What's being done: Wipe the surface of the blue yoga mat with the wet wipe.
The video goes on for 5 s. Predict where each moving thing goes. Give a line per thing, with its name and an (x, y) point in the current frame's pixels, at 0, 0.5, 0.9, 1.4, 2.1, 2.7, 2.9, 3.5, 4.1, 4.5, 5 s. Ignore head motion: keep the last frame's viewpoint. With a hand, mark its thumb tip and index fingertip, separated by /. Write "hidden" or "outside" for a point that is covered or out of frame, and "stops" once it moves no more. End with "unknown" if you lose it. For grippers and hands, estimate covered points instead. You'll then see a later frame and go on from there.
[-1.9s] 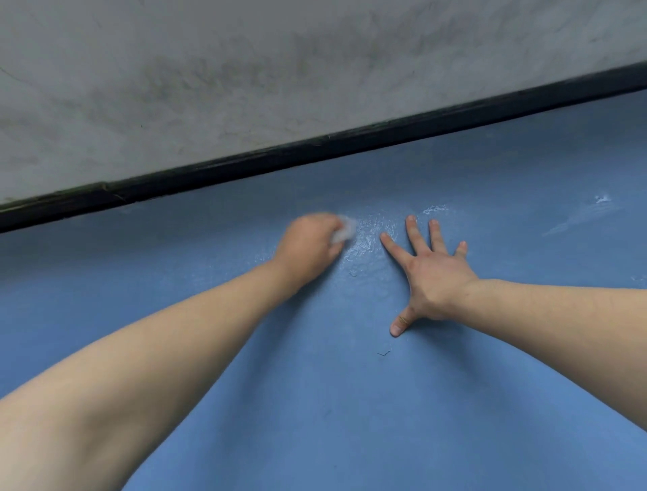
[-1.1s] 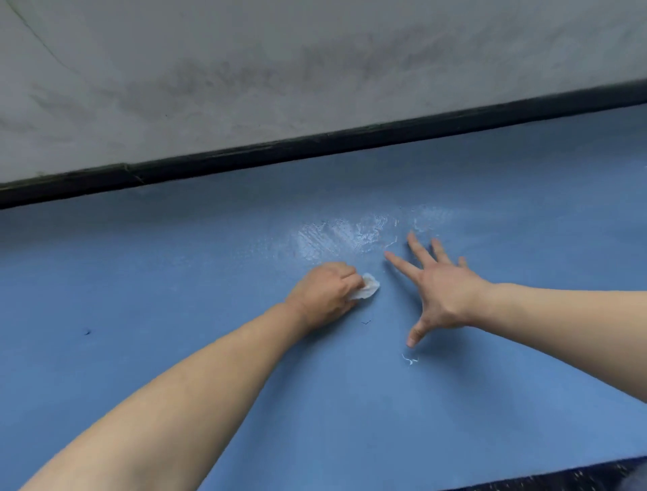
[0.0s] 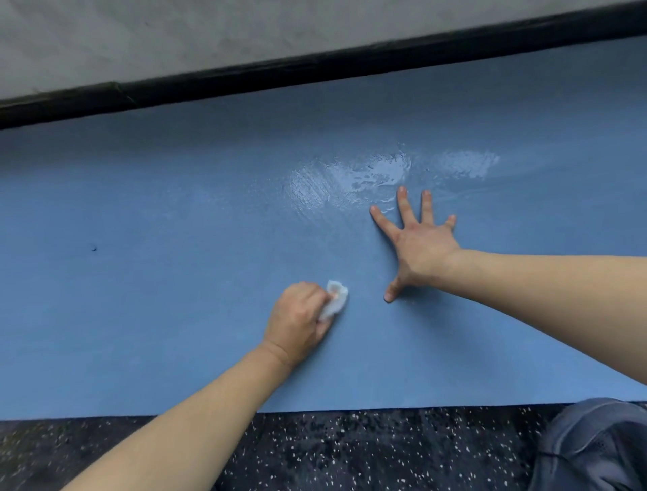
white wet wipe: (336, 299) (382, 408) (393, 374) (365, 243) (329, 156) (393, 185) (339, 112) (380, 93) (443, 149) (428, 191) (395, 180)
left hand: (331, 302)/(325, 305) (372, 396)/(366, 397) (377, 359)/(373, 359) (367, 246)/(354, 252) (327, 155)/(316, 168) (387, 188)/(371, 186) (335, 117)/(330, 124) (383, 90)/(364, 105) (435, 154)/(422, 155) (416, 194)/(406, 190) (392, 180)/(380, 187)
right hand: (382, 305)/(372, 202) (384, 302)/(371, 203) (415, 255)/(407, 155) (417, 255)/(409, 155) (418, 253)/(409, 154) (418, 251)/(411, 152) (432, 215)/(420, 117) (443, 195)/(439, 105) (443, 195)/(438, 106) (442, 195)/(438, 106) (487, 212)/(464, 117)

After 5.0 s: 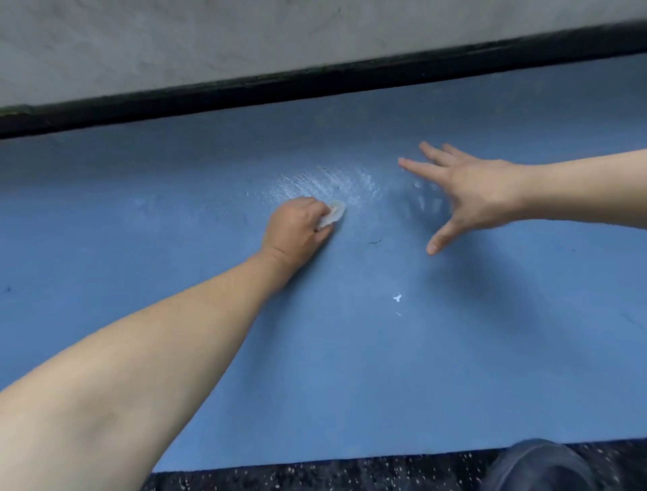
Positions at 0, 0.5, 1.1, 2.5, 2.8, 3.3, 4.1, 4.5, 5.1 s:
white wet wipe: (333, 214) (362, 291) (333, 310) (394, 338) (420, 351) (398, 262) (390, 197) (382, 141) (417, 119)
left hand: (329, 215)/(318, 221) (357, 296)/(345, 298) (330, 315)/(323, 320) (391, 334)/(382, 337) (409, 344)/(407, 342) (397, 267)/(385, 269) (382, 202)/(372, 199) (372, 148)/(369, 149) (414, 130)/(405, 136)
right hand: (417, 257)/(396, 151) (435, 340)/(392, 232) (435, 341)/(394, 236) (490, 423)/(429, 328) (508, 437)/(430, 329) (449, 330)/(424, 228) (435, 284)/(417, 182) (446, 225)/(435, 124) (448, 222)/(437, 128)

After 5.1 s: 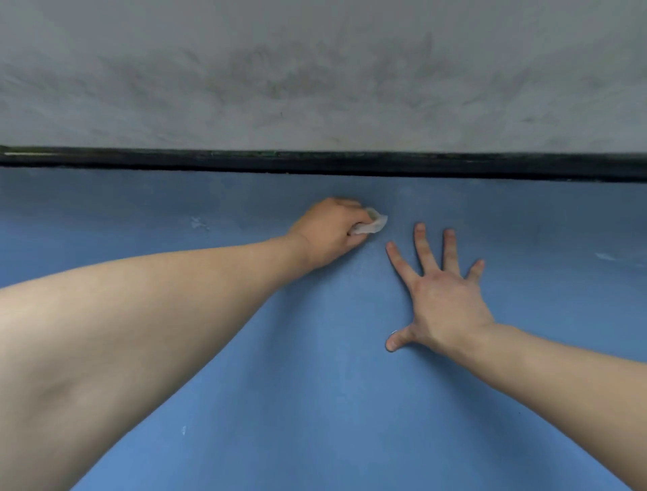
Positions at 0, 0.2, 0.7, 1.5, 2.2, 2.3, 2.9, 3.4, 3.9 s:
white wet wipe: (372, 223) (334, 184) (349, 195) (366, 302) (363, 388) (350, 349) (357, 452) (344, 461) outside
left hand: (366, 233)/(356, 238) (327, 192)/(319, 205) (339, 199)/(332, 204) (356, 307)/(346, 306) (353, 390)/(341, 386) (339, 347)/(326, 346) (348, 450)/(339, 439) (344, 464)/(329, 456) outside
right hand: (380, 349)/(392, 237) (381, 350)/(389, 238) (381, 347)/(392, 237) (370, 395)/(399, 276) (374, 415)/(389, 298) (374, 448)/(389, 319) (389, 489)/(397, 350) (393, 486)/(401, 361) outside/(385, 423)

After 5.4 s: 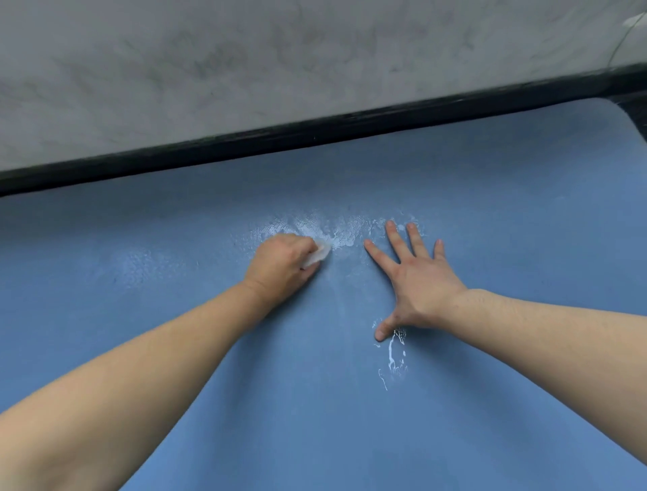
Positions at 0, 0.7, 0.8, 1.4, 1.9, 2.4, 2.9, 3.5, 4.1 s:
white wet wipe: (318, 253) (309, 213) (299, 202) (314, 173) (323, 151) (355, 232) (316, 220) (345, 289) (393, 392)
left hand: (319, 252)/(303, 260) (308, 214)/(293, 220) (297, 205)/(287, 213) (315, 175)/(303, 184) (321, 152)/(314, 163) (345, 239)/(332, 238) (311, 224)/(302, 232) (340, 292)/(330, 299) (383, 393)/(378, 391)
right hand: (371, 339)/(369, 233) (372, 287)/(366, 189) (372, 286)/(367, 189) (376, 271)/(369, 181) (405, 255)/(397, 166) (406, 256)/(397, 167) (406, 257)/(398, 168) (410, 259)/(401, 176) (446, 371)/(398, 265)

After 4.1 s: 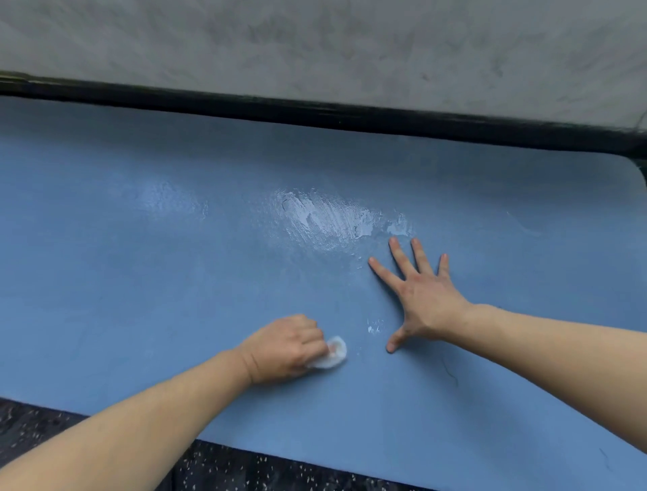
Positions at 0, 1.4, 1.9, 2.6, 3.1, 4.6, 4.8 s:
white wet wipe: (333, 353) (380, 411) (354, 266) (377, 225) (373, 167) (430, 242) (408, 234)
left hand: (324, 352)/(321, 349) (370, 398)/(370, 397) (356, 266)/(343, 272) (377, 222)/(362, 226) (369, 173)/(360, 178) (427, 245)/(412, 246) (407, 233)/(391, 235)
right hand: (384, 352)/(375, 252) (383, 266)/(401, 190) (383, 265)/(400, 189) (436, 259)/(413, 171) (437, 257)/(415, 171) (461, 281)/(456, 186) (462, 283)/(456, 188)

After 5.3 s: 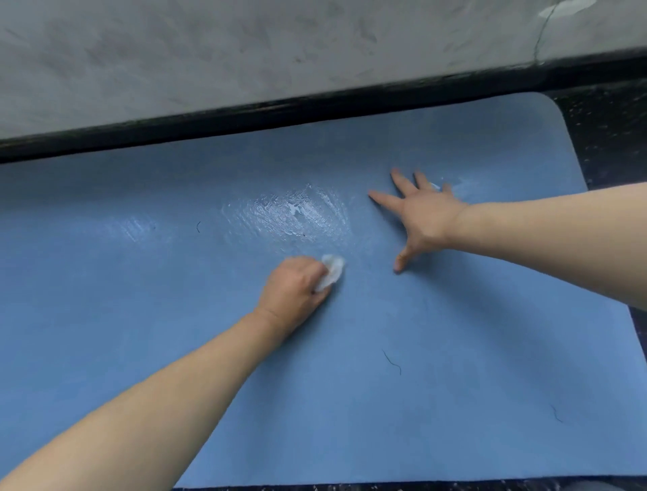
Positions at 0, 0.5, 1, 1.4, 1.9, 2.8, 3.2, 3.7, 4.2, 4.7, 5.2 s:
white wet wipe: (332, 270) (357, 362) (353, 405) (381, 402) (428, 407) (345, 199) (369, 182) (382, 156) (381, 122) (416, 199) (404, 219)
left hand: (330, 271)/(316, 284) (350, 355)/(336, 360) (349, 403)/(336, 406) (374, 394)/(369, 396) (416, 393)/(408, 393) (342, 203)/(329, 216) (368, 188)/(355, 197) (376, 163)/(364, 167) (376, 128)/(367, 139) (409, 207)/(392, 211) (405, 224)/(384, 235)
right hand: (390, 282)/(365, 186) (419, 349)/(383, 236) (418, 350)/(382, 239) (433, 324)/(404, 218) (433, 311)/(411, 203) (428, 259)/(400, 159) (428, 256)/(401, 157) (445, 214)/(429, 120) (446, 213)/(429, 119) (462, 237)/(437, 141) (488, 312)/(456, 201)

